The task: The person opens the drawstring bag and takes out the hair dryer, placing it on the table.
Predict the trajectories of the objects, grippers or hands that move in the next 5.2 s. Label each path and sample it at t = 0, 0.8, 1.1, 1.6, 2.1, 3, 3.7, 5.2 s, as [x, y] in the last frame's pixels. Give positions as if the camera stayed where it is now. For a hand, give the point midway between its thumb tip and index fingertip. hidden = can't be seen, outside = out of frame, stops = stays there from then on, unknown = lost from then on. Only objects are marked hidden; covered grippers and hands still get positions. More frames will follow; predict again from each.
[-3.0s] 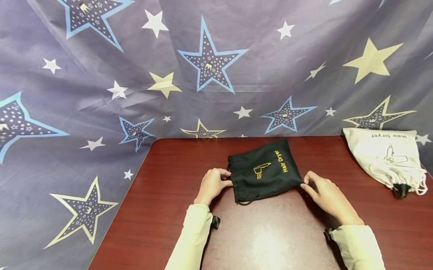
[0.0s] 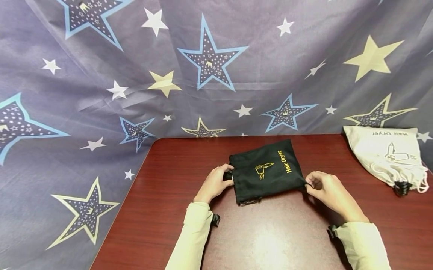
left hand: [229, 174] [221, 176] [225, 176] [224, 177] [223, 178] [218, 179] [224, 179] [216, 179]
right hand: [301, 185] [303, 187] [295, 176] [287, 170] [293, 171] [295, 170] [286, 170] [294, 168]

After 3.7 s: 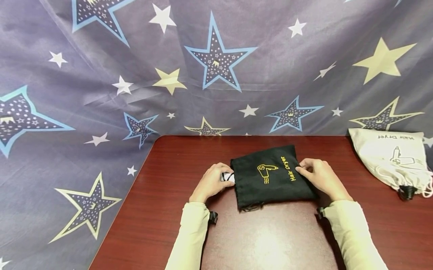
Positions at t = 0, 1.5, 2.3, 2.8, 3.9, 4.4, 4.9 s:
white hair dryer with black cord: [229, 178] [232, 181] [231, 181] [230, 181] [231, 185] [231, 186] [226, 187]
left hand: [228, 178] [220, 178] [225, 181] [228, 180] [224, 182] [224, 182] [216, 183]
right hand: [291, 170] [299, 168] [298, 184] [297, 190] [297, 173] [298, 170] [306, 171]

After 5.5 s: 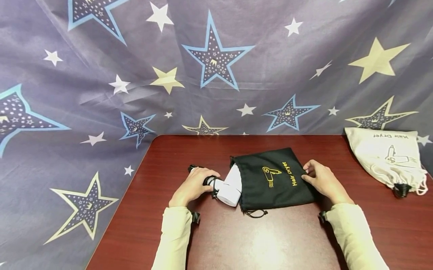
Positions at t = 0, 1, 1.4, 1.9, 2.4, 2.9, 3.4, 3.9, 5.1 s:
white hair dryer with black cord: [221, 187] [215, 187] [216, 185] [215, 182] [213, 178] [213, 175] [211, 173] [209, 172] [203, 162]
left hand: [211, 182] [203, 182] [204, 181] [203, 181] [199, 180] [196, 181] [196, 180] [193, 182] [191, 174]
right hand: [297, 173] [299, 170] [287, 177] [287, 179] [284, 176] [276, 183] [274, 183] [271, 184] [256, 190]

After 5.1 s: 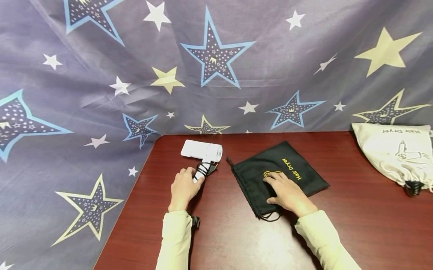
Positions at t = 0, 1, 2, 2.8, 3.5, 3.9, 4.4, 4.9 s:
black drawstring bag: [277, 175] [276, 177] [275, 178] [267, 176] [260, 175] [254, 175] [248, 175] [244, 174]
left hand: [194, 174] [209, 166] [239, 185] [241, 190] [238, 193] [235, 193] [230, 194] [227, 194]
right hand: [259, 189] [270, 183] [279, 189] [273, 190] [267, 184] [263, 182] [257, 181] [254, 180]

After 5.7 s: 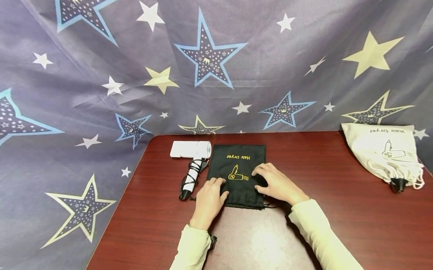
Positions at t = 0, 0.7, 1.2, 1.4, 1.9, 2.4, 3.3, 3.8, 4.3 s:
left hand: [222, 185] [240, 184] [254, 184] [261, 184] [277, 183] [295, 180] [324, 176] [341, 171] [365, 170]
right hand: [248, 181] [264, 182] [280, 183] [288, 184] [303, 185] [319, 183] [347, 179] [365, 175] [383, 171]

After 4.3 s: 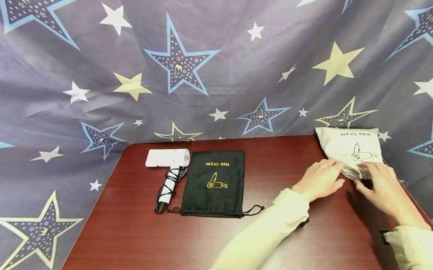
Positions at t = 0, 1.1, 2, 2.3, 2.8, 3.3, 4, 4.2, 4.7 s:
cream drawstring bag: [354, 152] [354, 152] [351, 153] [349, 153] [344, 155] [337, 157] [330, 159] [327, 159] [319, 161]
left hand: [337, 172] [354, 170] [349, 176] [348, 177] [342, 178] [336, 180] [329, 182] [326, 183] [319, 185]
right hand: [353, 173] [356, 171] [353, 174] [351, 175] [346, 177] [340, 180] [332, 182] [329, 183] [322, 185]

